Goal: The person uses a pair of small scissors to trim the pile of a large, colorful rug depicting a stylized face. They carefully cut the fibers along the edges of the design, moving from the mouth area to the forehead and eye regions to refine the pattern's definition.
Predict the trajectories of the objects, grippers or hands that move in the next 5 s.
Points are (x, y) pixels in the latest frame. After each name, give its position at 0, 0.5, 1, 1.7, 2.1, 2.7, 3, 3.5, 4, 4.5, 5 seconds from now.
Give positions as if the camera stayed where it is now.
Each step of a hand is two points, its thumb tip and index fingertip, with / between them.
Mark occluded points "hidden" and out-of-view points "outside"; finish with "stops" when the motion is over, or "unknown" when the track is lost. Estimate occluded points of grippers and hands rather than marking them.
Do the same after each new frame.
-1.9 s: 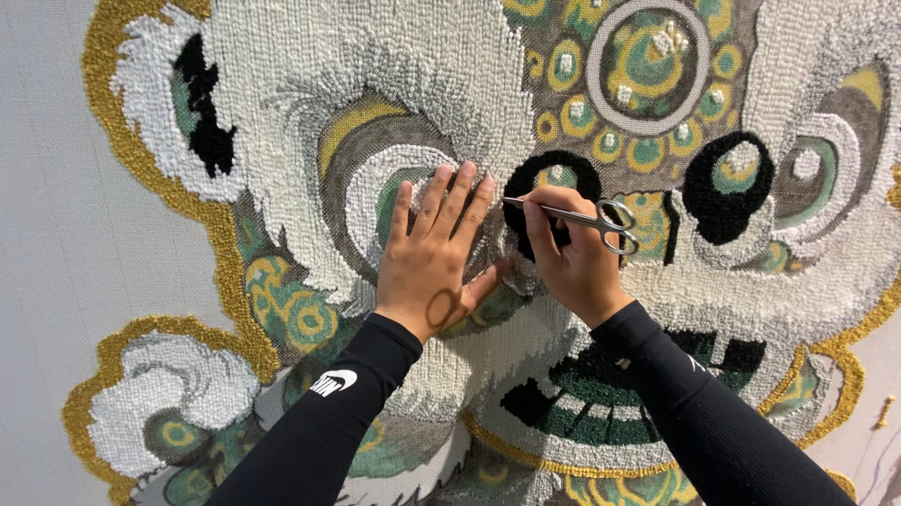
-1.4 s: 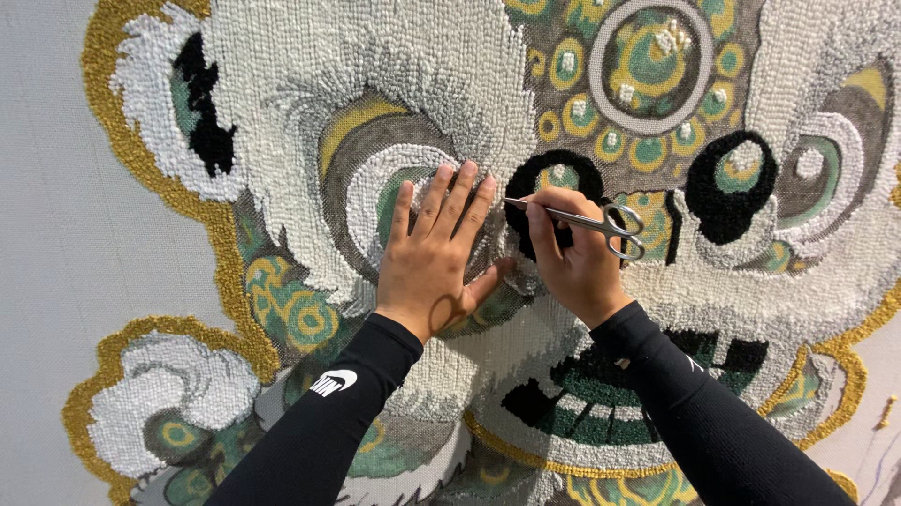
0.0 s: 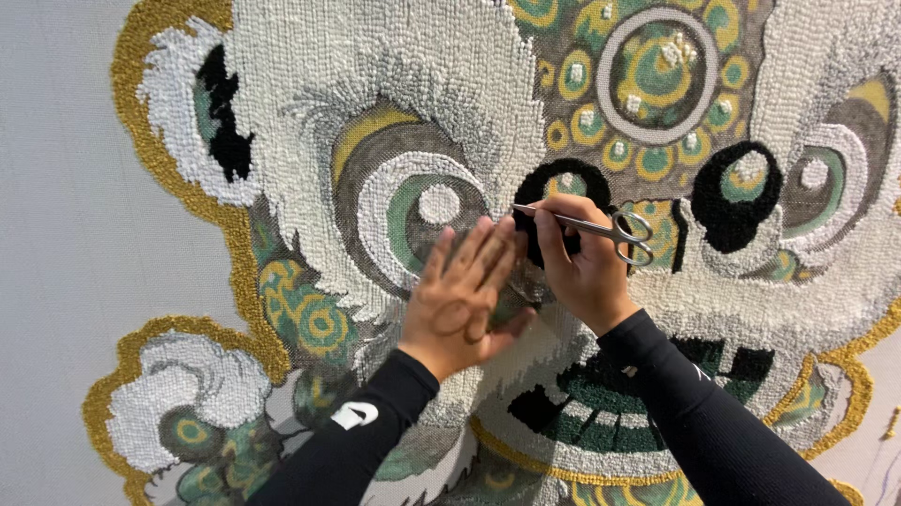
small silver scissors: (586, 226) (619, 257) (703, 320) (737, 405) (743, 464) (766, 467) (756, 443) (713, 361) (695, 348) (696, 351) (703, 354)
left hand: (530, 319)/(511, 235) (544, 363)/(535, 273) (527, 411)/(520, 328) (566, 443)/(547, 361) (588, 441)/(566, 370) (637, 420)/(622, 348) (644, 411)/(628, 341) (639, 398)/(624, 328) stops
right hand: (539, 217)/(540, 204) (570, 246)/(566, 232) (649, 306)/(638, 296) (717, 392)/(702, 382) (733, 452)/(713, 438) (748, 458)/(731, 443) (728, 436)/(713, 421) (677, 352)/(676, 335) (661, 337)/(659, 322) (658, 339)/(662, 325) (662, 342)/(667, 328)

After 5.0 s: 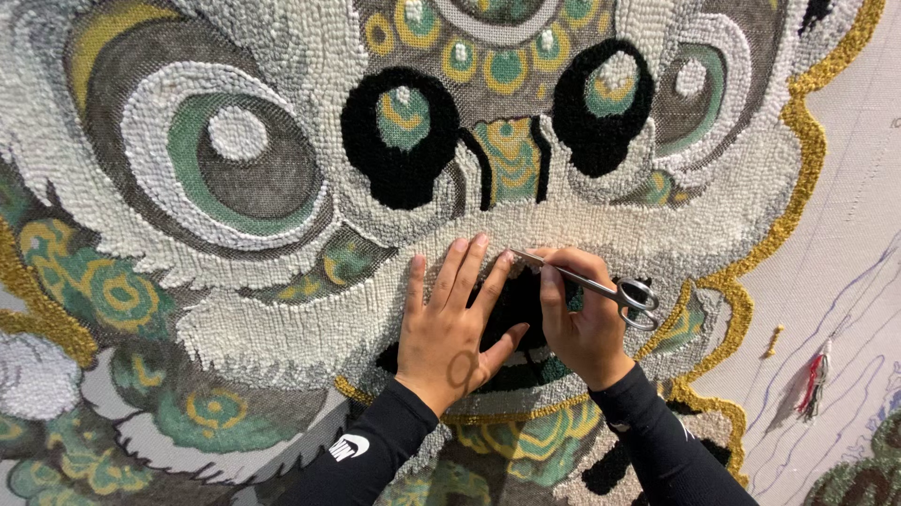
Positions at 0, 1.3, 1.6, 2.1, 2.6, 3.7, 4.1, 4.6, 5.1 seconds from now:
small silver scissors: (587, 281) (576, 255) (570, 252) (576, 247) (559, 245) (588, 285) (579, 279) (582, 273) (565, 269)
left hand: (524, 330)/(507, 255) (519, 314)/(500, 240) (520, 309)/(498, 236) (519, 309)/(498, 234) (519, 310)/(500, 240) (515, 337)/(511, 265) (516, 338)/(508, 261) (518, 327)/(501, 253) (517, 326)/(499, 251)
right hand: (545, 272)/(550, 255) (536, 249)/(541, 235) (529, 243)/(529, 232) (536, 242)/(540, 233) (520, 236)/(521, 224) (549, 274)/(555, 261) (537, 269)/(543, 254) (543, 261)/(547, 250) (527, 259)/(529, 248)

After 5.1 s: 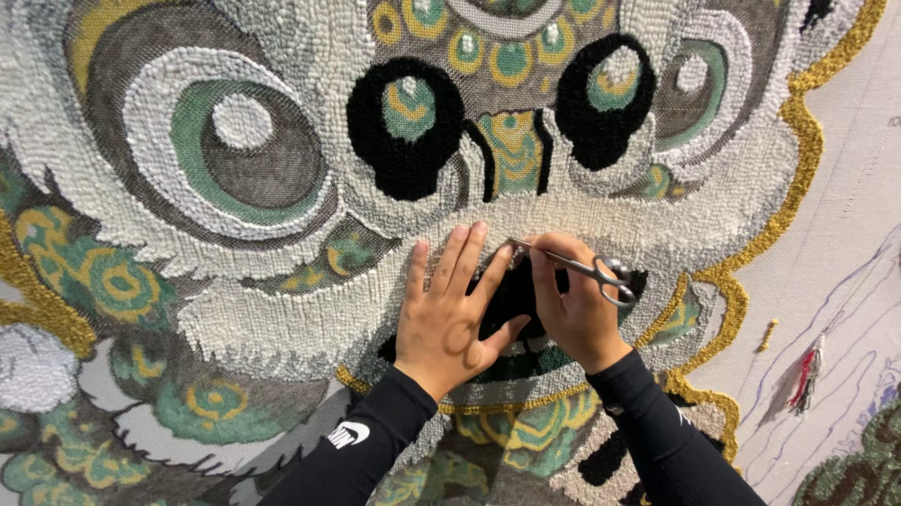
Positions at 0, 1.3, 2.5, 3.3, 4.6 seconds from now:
small silver scissors: (574, 264) (580, 269) (682, 333) (741, 313) (669, 248)
left hand: (524, 321)/(507, 246) (521, 329)/(513, 253) (529, 334)/(494, 256) (609, 327)/(613, 244) (586, 300)/(580, 221)
right hand: (536, 254)/(538, 242) (540, 259)/(543, 247) (646, 314)/(644, 305) (689, 291)/(697, 282) (621, 235)/(629, 224)

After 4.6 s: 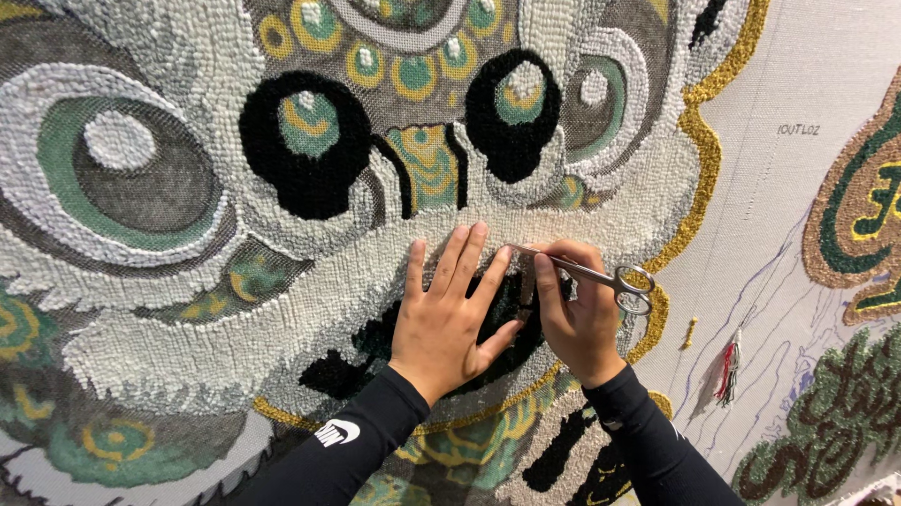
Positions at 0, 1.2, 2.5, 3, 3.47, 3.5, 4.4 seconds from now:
small silver scissors: (583, 271) (579, 269) (574, 265) (565, 258) (572, 263) (575, 264) (572, 272)
right hand: (540, 262)/(546, 250) (536, 256)/(544, 246) (528, 254)/(535, 243) (522, 253)/(529, 243) (527, 256)/(533, 243) (529, 256)/(535, 243) (526, 263)/(531, 248)

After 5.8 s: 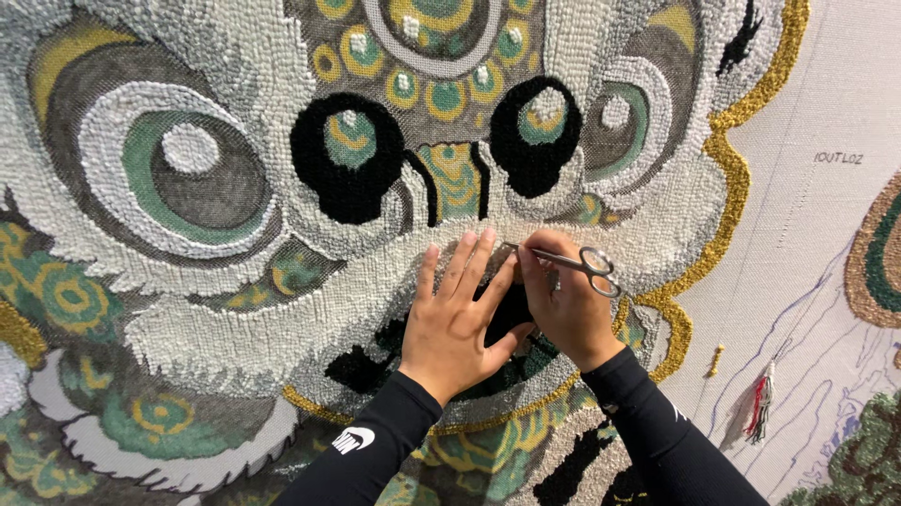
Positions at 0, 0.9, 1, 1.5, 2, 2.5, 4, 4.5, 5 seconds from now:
small silver scissors: (566, 261) (585, 268) (582, 268) (573, 263) (577, 265) (583, 271) (566, 258) (692, 79) (790, 41)
left hand: (526, 330)/(513, 254) (524, 330)/(512, 256) (525, 329)/(513, 255) (523, 330)/(511, 255) (522, 330)/(511, 256) (523, 329)/(511, 255) (524, 324)/(512, 252) (564, 176)/(570, 99) (653, 94)/(677, 35)
right hand: (523, 253)/(527, 246) (538, 260)/(544, 249) (536, 259)/(543, 249) (531, 254)/(535, 243) (532, 254)/(538, 242) (532, 255)/(537, 247) (523, 246)/(530, 238) (625, 77)/(630, 73) (782, 34)/(748, 53)

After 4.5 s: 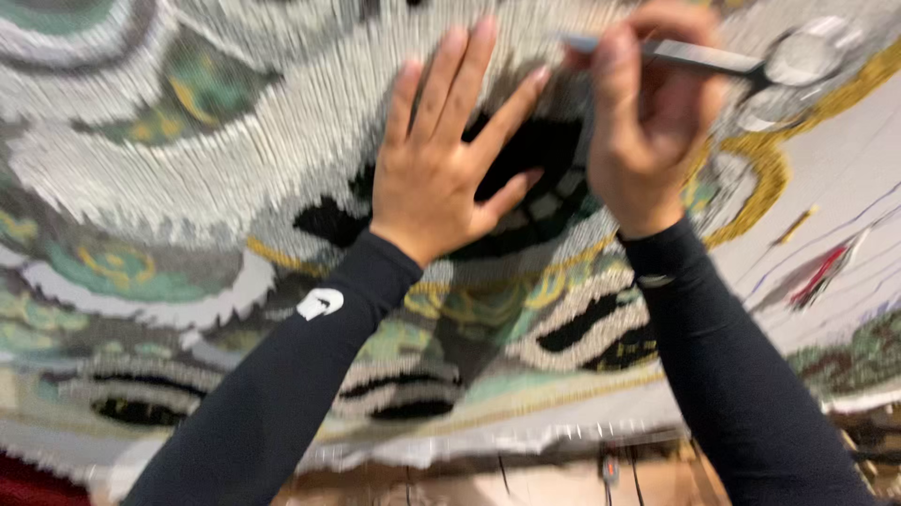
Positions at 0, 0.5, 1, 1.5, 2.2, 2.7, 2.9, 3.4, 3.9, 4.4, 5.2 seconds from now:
small silver scissors: (711, 59) outside (837, 60) (738, 128) (718, 176) (730, 197) (725, 183) (709, 172) (685, 145) (674, 147) (669, 147)
left hand: (534, 172)/(543, 73) (671, 53)/outside (675, 101)/(712, 41) (612, 144)/(581, 79) (616, 228)/(564, 173) (636, 234)/(599, 183) (639, 240)/(602, 187) (618, 223)/(591, 172) (600, 172)/(591, 129) (601, 169)/(592, 128) (597, 161)/(589, 128)
right hand: (617, 50)/(625, 43) outside (814, 52)/(790, 70) (720, 124)/(701, 135) (702, 169)/(684, 180) (702, 195)/(691, 196) (690, 185)/(682, 183) (680, 174)/(674, 169) (650, 141)/(648, 131) (638, 141)/(639, 130) (631, 139)/(635, 126)

